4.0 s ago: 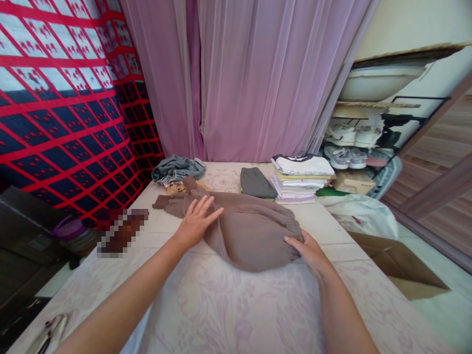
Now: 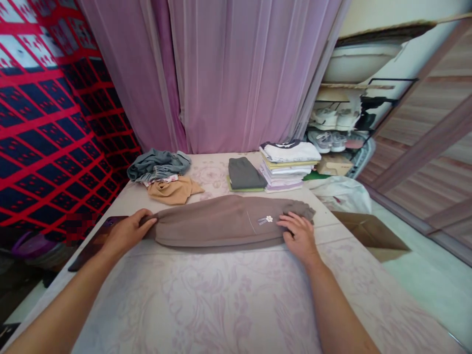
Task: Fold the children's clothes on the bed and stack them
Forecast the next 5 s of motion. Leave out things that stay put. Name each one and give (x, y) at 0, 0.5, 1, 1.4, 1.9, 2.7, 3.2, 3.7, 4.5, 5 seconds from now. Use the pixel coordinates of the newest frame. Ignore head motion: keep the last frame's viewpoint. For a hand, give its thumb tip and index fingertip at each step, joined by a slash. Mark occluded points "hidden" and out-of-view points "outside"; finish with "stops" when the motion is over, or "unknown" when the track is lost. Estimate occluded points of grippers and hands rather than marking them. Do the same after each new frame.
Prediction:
left hand: (155, 219)/(152, 221) (199, 240)/(200, 228) (207, 249)/(213, 245) (207, 253)/(214, 248) (212, 254)/(216, 251) (212, 253)/(213, 236) (212, 255)/(212, 235) (154, 222)/(156, 217) (140, 233)/(145, 222) (197, 234)/(201, 223)
right hand: (286, 233)/(275, 225) (284, 227)/(275, 224) (288, 233)/(281, 237) (288, 236)/(281, 241) (231, 205)/(225, 199) (237, 200)/(234, 202) (229, 213)/(228, 203) (228, 215)/(233, 204) stops

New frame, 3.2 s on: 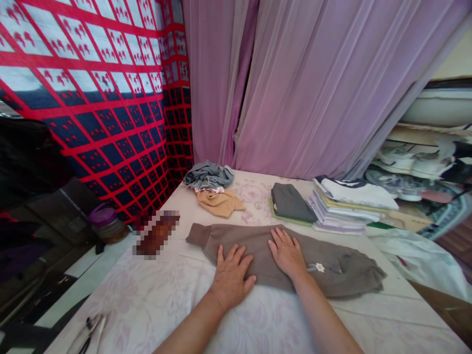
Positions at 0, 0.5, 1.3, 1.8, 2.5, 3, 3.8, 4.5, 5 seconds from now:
left hand: (255, 279)/(255, 257) (202, 226)/(202, 221) (190, 233)/(194, 224) (241, 251)/(243, 240) (240, 255)/(241, 238) (241, 255)/(242, 238) (240, 255)/(242, 239) (241, 255)/(244, 240) (194, 231)/(192, 222)
right hand: (272, 238)/(271, 227) (270, 240)/(275, 229) (269, 240)/(276, 228) (269, 240)/(275, 229) (280, 235)/(279, 236) (280, 231)/(277, 235) (278, 224)/(279, 225) (269, 235)/(272, 225) (260, 239)/(256, 233)

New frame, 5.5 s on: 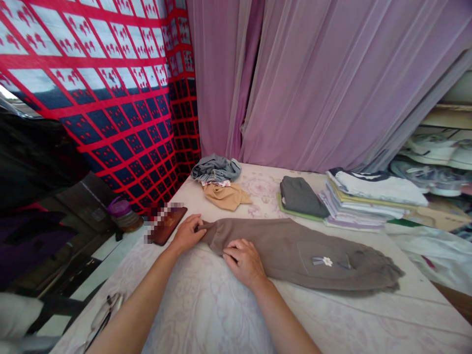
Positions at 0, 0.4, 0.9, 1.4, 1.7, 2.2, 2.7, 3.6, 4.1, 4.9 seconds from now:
brown children's pants: (277, 252) (277, 253) (278, 250) (277, 250) (278, 248) (275, 247) (274, 244) stops
left hand: (203, 231)/(201, 230) (205, 231)/(204, 226) (203, 234)/(207, 229) (195, 224)/(197, 220) (224, 230)/(229, 222) (235, 240)/(230, 224) (270, 277)/(274, 265) (259, 264)/(271, 257) (242, 256)/(257, 253) (232, 255)/(249, 245)
right hand: (226, 255)/(222, 256) (226, 258)/(222, 260) (240, 227)/(236, 213) (231, 221)/(231, 219) (232, 220)/(231, 217) (322, 245)/(313, 236) (397, 277)/(381, 277) (380, 267)/(383, 287) (376, 273)/(377, 278) (387, 274)/(400, 270)

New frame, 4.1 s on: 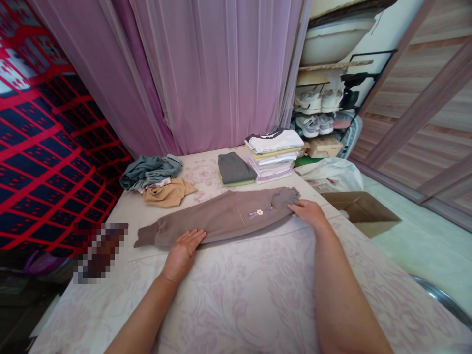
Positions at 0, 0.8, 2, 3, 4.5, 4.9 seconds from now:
left hand: (192, 244)/(207, 235) (183, 248)/(198, 231) (158, 247)/(177, 230) (202, 253)/(207, 238) (192, 237)/(188, 221) (192, 237)/(188, 222)
right hand: (288, 206)/(289, 209) (294, 204)/(301, 197) (237, 224)/(237, 212) (234, 229)/(230, 226) (228, 195)/(220, 192) (228, 203)/(225, 204)

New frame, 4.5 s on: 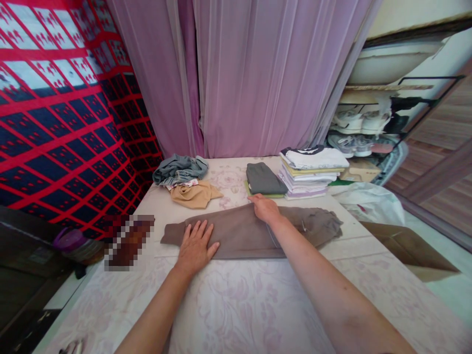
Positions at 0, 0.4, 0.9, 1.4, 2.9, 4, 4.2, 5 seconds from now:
right hand: (256, 205)/(247, 200) (257, 213)/(252, 213) (259, 210)/(255, 213) (255, 207)/(259, 206) (269, 228)/(273, 217) (279, 231)/(279, 222) stops

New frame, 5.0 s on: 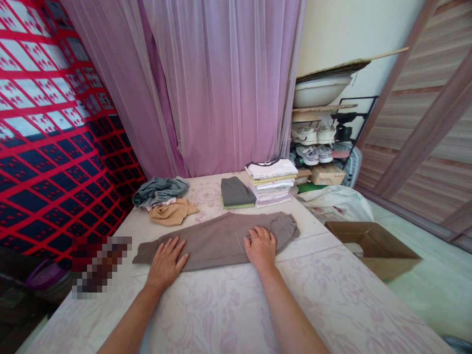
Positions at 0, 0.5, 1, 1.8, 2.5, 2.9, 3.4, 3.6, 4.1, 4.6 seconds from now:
left hand: (186, 254)/(184, 241) (185, 252)/(185, 242) (149, 251)/(142, 250) (150, 247)/(143, 253) (197, 224)/(196, 215) (224, 232)/(226, 224) (140, 239)/(142, 227) (141, 246)/(144, 233) (212, 228)/(213, 221) (219, 223)/(219, 216)
right hand: (247, 237)/(249, 231) (249, 239)/(250, 232) (250, 239)/(251, 233) (207, 272)/(205, 256) (228, 239)/(226, 235) (240, 229)/(238, 227) (236, 231)/(234, 230) (240, 228)/(238, 228) (247, 221)/(242, 218) (245, 220)/(242, 219)

